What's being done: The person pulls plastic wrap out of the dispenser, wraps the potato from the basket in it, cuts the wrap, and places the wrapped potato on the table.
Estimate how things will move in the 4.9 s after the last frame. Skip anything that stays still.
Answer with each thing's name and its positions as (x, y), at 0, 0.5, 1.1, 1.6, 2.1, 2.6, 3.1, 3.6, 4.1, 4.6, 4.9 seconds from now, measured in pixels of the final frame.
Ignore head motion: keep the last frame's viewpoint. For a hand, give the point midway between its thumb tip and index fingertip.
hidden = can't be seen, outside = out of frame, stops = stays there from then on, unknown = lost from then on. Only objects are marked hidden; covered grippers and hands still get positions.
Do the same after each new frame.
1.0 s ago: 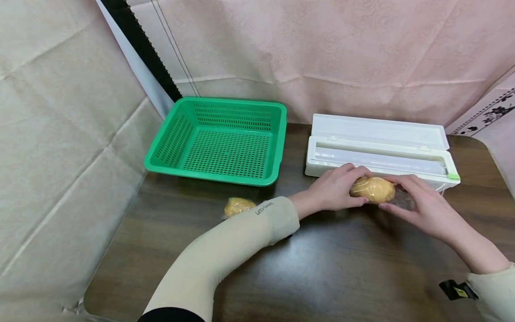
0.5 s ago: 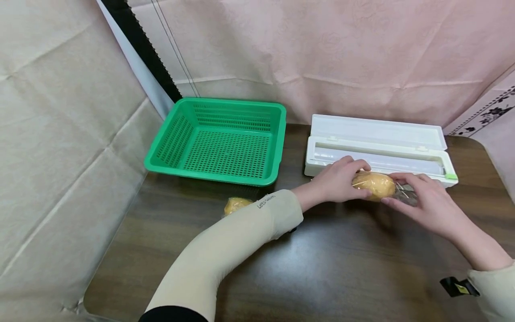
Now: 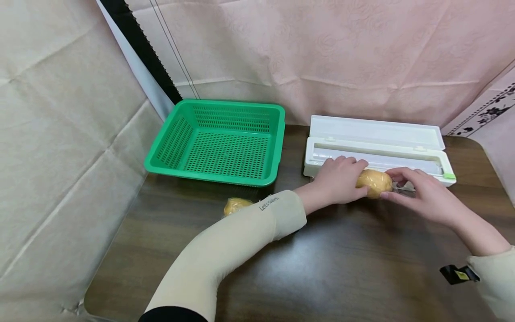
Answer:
large yellow potato: (373, 183) (375, 181) (376, 178) (377, 176) (378, 172) (377, 170) (381, 165) (381, 162) (383, 156) (395, 133) (405, 122)
clear plastic wrap sheet: (375, 182) (377, 180) (378, 178) (379, 176) (379, 172) (377, 169) (381, 165) (382, 162) (383, 156) (393, 137) (401, 129)
left hand: (366, 180) (368, 181) (369, 178) (371, 177) (371, 174) (372, 168) (365, 159) (365, 153) (365, 152) (375, 133) (384, 121)
right hand: (382, 185) (384, 180) (387, 174) (394, 172) (383, 178) (381, 170) (382, 165) (382, 165) (388, 156) (400, 136) (410, 126)

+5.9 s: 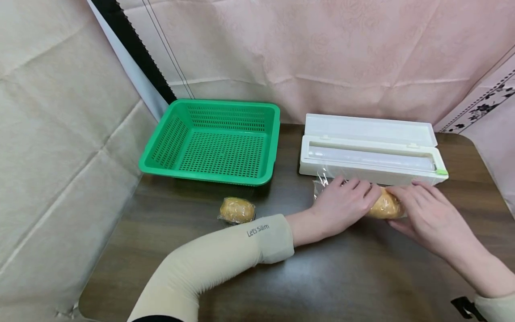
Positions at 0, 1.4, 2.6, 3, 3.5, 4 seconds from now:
large yellow potato: (382, 203) (364, 203) (364, 202) (363, 204) (358, 200) (358, 200)
clear plastic wrap sheet: (381, 196) (368, 195) (369, 195) (370, 197) (369, 197) (395, 202)
left hand: (369, 190) (355, 204) (340, 192) (340, 185) (349, 179) (390, 166)
right hand: (387, 202) (370, 207) (370, 206) (368, 207) (375, 203) (429, 173)

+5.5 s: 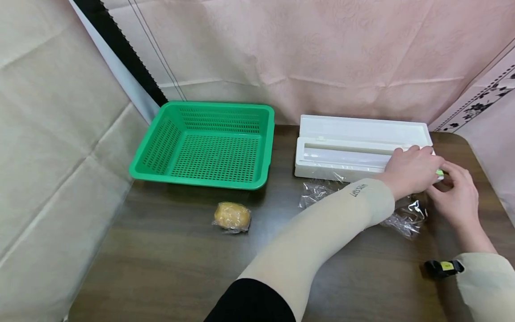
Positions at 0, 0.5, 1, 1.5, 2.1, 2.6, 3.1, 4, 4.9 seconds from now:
left hand: (438, 172) (437, 172) (437, 168) (434, 169) (423, 172) (400, 164) (361, 161) (318, 157) (306, 158)

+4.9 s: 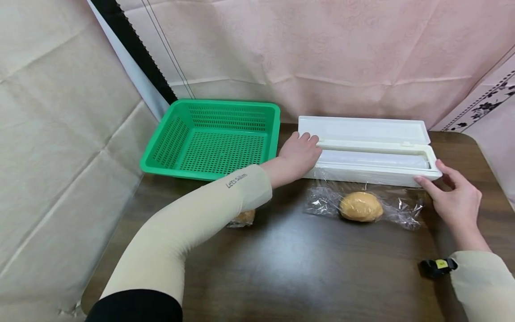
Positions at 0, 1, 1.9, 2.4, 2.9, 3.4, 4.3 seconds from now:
left hand: (310, 155) (299, 159) (325, 165) (326, 165) (322, 175) (320, 182) (317, 196)
right hand: (426, 169) (424, 168) (424, 168) (426, 168) (428, 174) (430, 187) (429, 206)

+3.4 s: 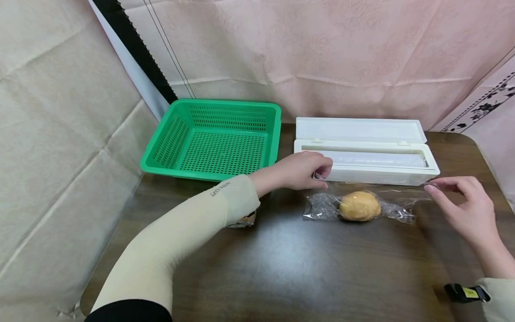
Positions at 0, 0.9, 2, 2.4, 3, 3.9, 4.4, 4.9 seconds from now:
left hand: (322, 182) (318, 196) (313, 208) (313, 210) (347, 202) (357, 206) (360, 204) (357, 201)
right hand: (430, 188) (430, 206) (410, 227) (410, 222) (395, 211) (370, 212) (370, 207) (373, 203)

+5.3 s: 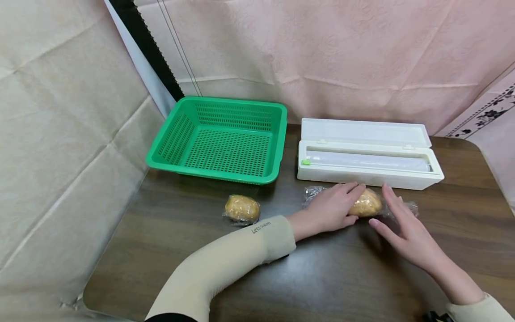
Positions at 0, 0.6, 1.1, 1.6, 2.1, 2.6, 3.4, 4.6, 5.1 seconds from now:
large yellow potato: (362, 202) (357, 197) (355, 193) (359, 191) (360, 190) (360, 189) (361, 192) (353, 200) (349, 213)
clear plastic wrap sheet: (365, 202) (357, 197) (355, 193) (359, 192) (360, 192) (360, 191) (360, 193) (352, 201) (349, 213)
left hand: (359, 202) (355, 197) (353, 193) (356, 191) (356, 190) (357, 189) (358, 192) (351, 200) (347, 211)
right hand: (377, 206) (367, 199) (376, 195) (374, 191) (378, 187) (379, 184) (376, 182) (396, 189) (387, 196)

